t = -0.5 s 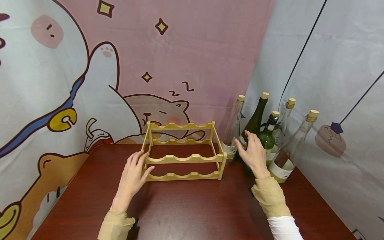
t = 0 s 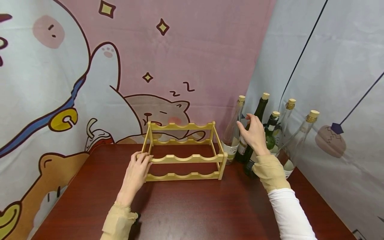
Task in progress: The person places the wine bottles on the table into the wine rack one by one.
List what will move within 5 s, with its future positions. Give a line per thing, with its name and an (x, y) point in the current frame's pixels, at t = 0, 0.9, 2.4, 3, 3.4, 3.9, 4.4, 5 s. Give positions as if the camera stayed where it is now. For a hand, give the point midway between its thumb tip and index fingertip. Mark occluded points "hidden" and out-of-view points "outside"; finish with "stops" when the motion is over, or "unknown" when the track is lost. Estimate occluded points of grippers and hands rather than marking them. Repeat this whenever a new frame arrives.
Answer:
clear corked wine bottle with white and yellow label: (233, 133) (233, 133) (235, 134) (236, 137) (238, 138) (243, 145) (248, 151) (252, 160)
right hand: (245, 118) (237, 112) (237, 114) (240, 116) (243, 117) (250, 121) (259, 128) (267, 135)

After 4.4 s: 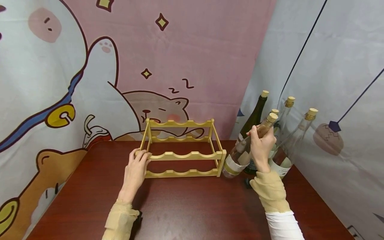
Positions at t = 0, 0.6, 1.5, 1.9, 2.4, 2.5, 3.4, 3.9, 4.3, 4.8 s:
clear corked wine bottle with white and yellow label: (247, 149) (251, 157) (245, 163) (242, 166) (236, 167) (234, 168) (222, 170) (220, 170) (219, 171) (216, 171)
left hand: (152, 157) (152, 157) (152, 156) (163, 153) (194, 170) (196, 172) (205, 178) (207, 179) (206, 178) (203, 178)
right hand: (259, 126) (266, 133) (265, 142) (264, 145) (259, 146) (258, 146) (246, 152) (245, 153) (246, 153) (242, 152)

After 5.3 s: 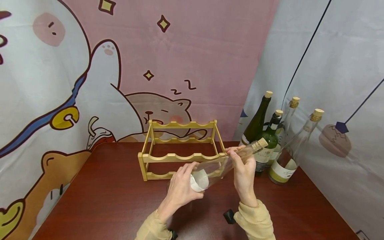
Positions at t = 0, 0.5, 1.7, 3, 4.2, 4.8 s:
clear corked wine bottle with white and yellow label: (214, 170) (209, 169) (207, 173) (206, 178) (206, 180) (208, 182)
left hand: (203, 180) (197, 178) (195, 179) (196, 181) stops
right hand: (237, 150) (231, 159) (233, 168) (230, 174) (233, 183) (235, 188)

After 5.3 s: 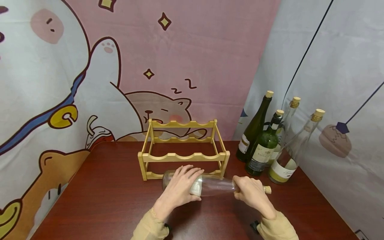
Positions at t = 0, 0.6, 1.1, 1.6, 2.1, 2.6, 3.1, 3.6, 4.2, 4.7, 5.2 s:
clear corked wine bottle with white and yellow label: (212, 186) (221, 190) (225, 192) (231, 194) (231, 195) (234, 197) (232, 194) (227, 191) (221, 187) (217, 182) (213, 178)
left hand: (204, 186) (187, 162) (180, 161) stops
right hand: (240, 194) (248, 205) (247, 211) (253, 216) (253, 219) (255, 222) (252, 220) (245, 219) (236, 214) (229, 207) (223, 202)

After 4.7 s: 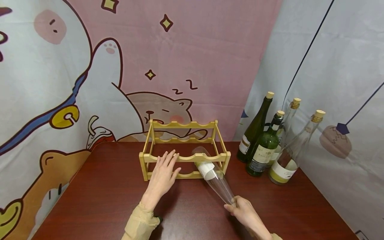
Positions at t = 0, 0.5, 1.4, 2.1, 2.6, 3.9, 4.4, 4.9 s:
clear corked wine bottle with white and yellow label: (218, 182) (214, 178) (210, 172) (208, 167) (207, 164) (206, 161) stops
right hand: (230, 207) (224, 202) (216, 195) (211, 188) (211, 182) stops

